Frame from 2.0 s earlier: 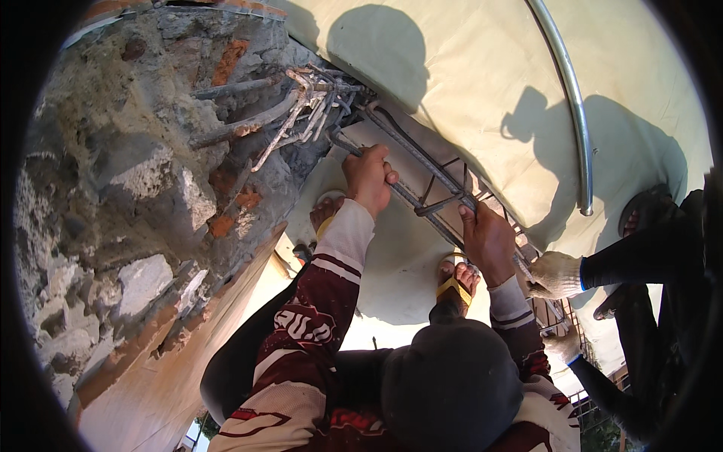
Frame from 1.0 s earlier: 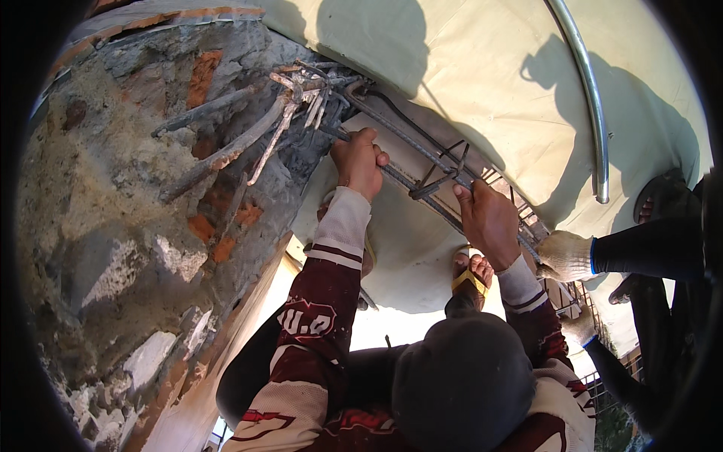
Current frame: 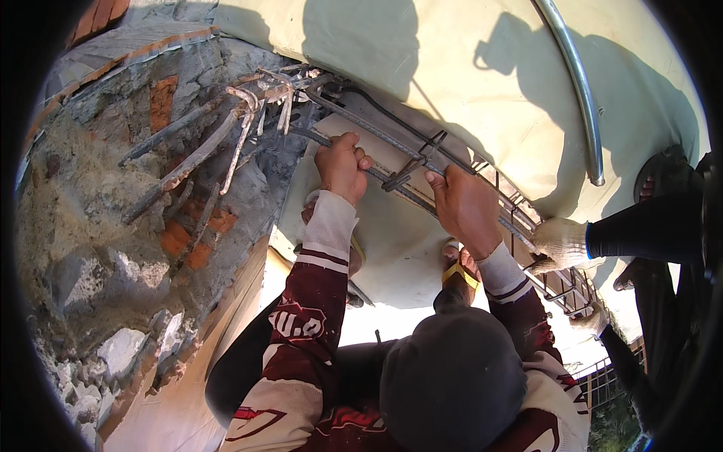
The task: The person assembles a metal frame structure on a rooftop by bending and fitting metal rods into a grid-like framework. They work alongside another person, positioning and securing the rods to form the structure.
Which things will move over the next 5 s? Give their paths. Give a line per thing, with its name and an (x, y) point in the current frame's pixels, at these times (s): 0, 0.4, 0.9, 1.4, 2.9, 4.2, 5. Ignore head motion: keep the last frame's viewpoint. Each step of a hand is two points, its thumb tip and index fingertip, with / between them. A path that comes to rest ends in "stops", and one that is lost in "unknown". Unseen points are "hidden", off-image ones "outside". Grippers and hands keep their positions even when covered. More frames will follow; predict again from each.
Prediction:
long rebar cage: (463, 190) (457, 186) (455, 187) (453, 188) (480, 200) (483, 209) (471, 196)
left hand: (357, 132)/(345, 137) (355, 127)/(343, 138) (359, 115)/(362, 126) (375, 110)/(369, 118) (428, 169)/(432, 188) (348, 120)/(350, 132) (361, 132)/(356, 143)
right hand: (431, 171)/(450, 187) (426, 168)/(447, 187) (434, 158)/(457, 176) (432, 139)/(448, 156) (514, 220)/(521, 225) stops

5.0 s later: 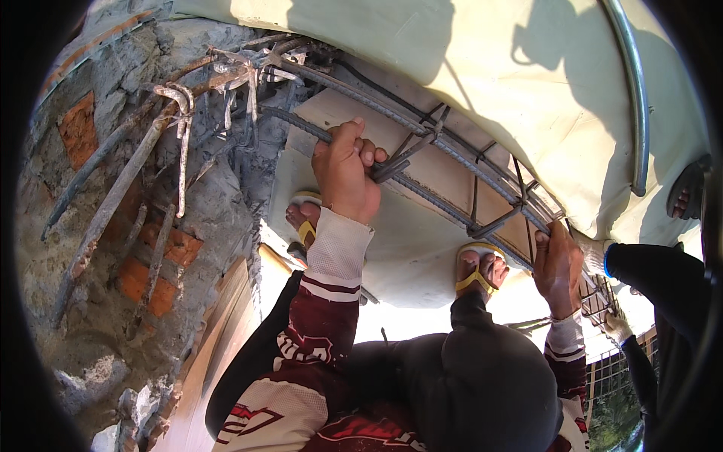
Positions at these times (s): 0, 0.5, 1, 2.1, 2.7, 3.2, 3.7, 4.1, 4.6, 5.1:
long rebar cage: (497, 198) (509, 204) (511, 201) (509, 188) (510, 191) (512, 200) (515, 209) (515, 200) stops
left hand: (355, 115)/(349, 129) (352, 92)/(346, 101) (359, 97)/(354, 106) (371, 76)/(366, 82) (367, 81)/(368, 87) (364, 84)/(366, 88) (362, 87)/(365, 97) (356, 82)/(360, 87) (357, 84)/(363, 91) (358, 85)/(367, 93)
right hand: (542, 230)/(549, 237) (548, 218)/(551, 206) (546, 214)/(545, 194) (518, 227)/(556, 182) (513, 228)/(552, 189) stops

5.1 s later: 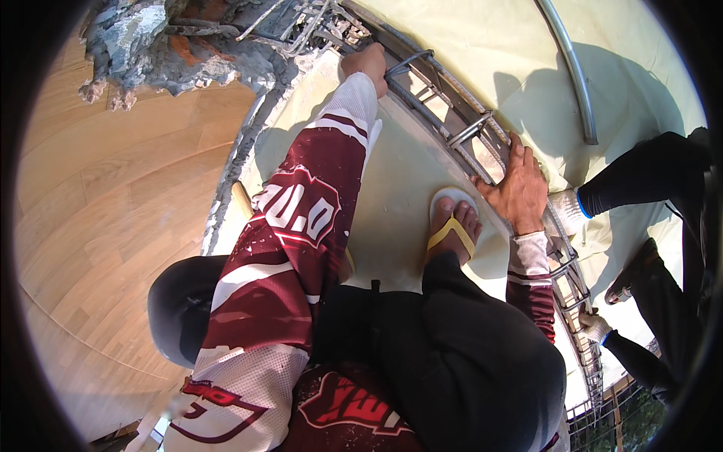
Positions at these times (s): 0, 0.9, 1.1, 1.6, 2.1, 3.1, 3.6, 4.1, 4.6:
long rebar cage: (486, 149) (486, 148) (487, 148) (487, 148) (487, 147) (484, 143) (487, 141) (538, 215) (538, 215)
long silver metal pipe: (561, 34) (561, 34) (561, 34) (561, 34) (561, 34) outside outside (541, 75) (518, 297)
left hand: (379, 48)/(381, 59) (382, 47)/(384, 60) (383, 46)/(383, 58) (383, 47)/(380, 59) (382, 50)/(380, 59) (383, 53)/(388, 57) (386, 58)/(386, 63) (382, 79)/(367, 81) (465, 197)/(476, 230)
right hand: (484, 178)/(517, 134) (484, 178)/(517, 134) (483, 179)/(517, 134) (484, 179)/(518, 134) (483, 180)/(518, 134) (571, 71)/(580, 74) (548, 137)/(548, 141) (527, 342)/(532, 344) outside

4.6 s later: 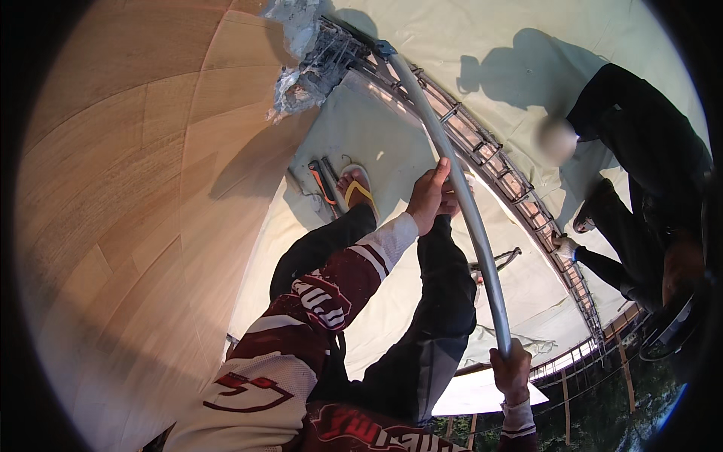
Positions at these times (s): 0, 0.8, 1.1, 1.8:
long silver metal pipe: (458, 181) (480, 216) (473, 191) (507, 126)
left hand: (444, 158)/(454, 175) (440, 137)/(439, 153) (436, 141)/(434, 157) (419, 105)/(419, 120)
right hand: (492, 350)/(502, 352) (477, 394)/(500, 341) (467, 412)/(500, 352) outside/(507, 356)

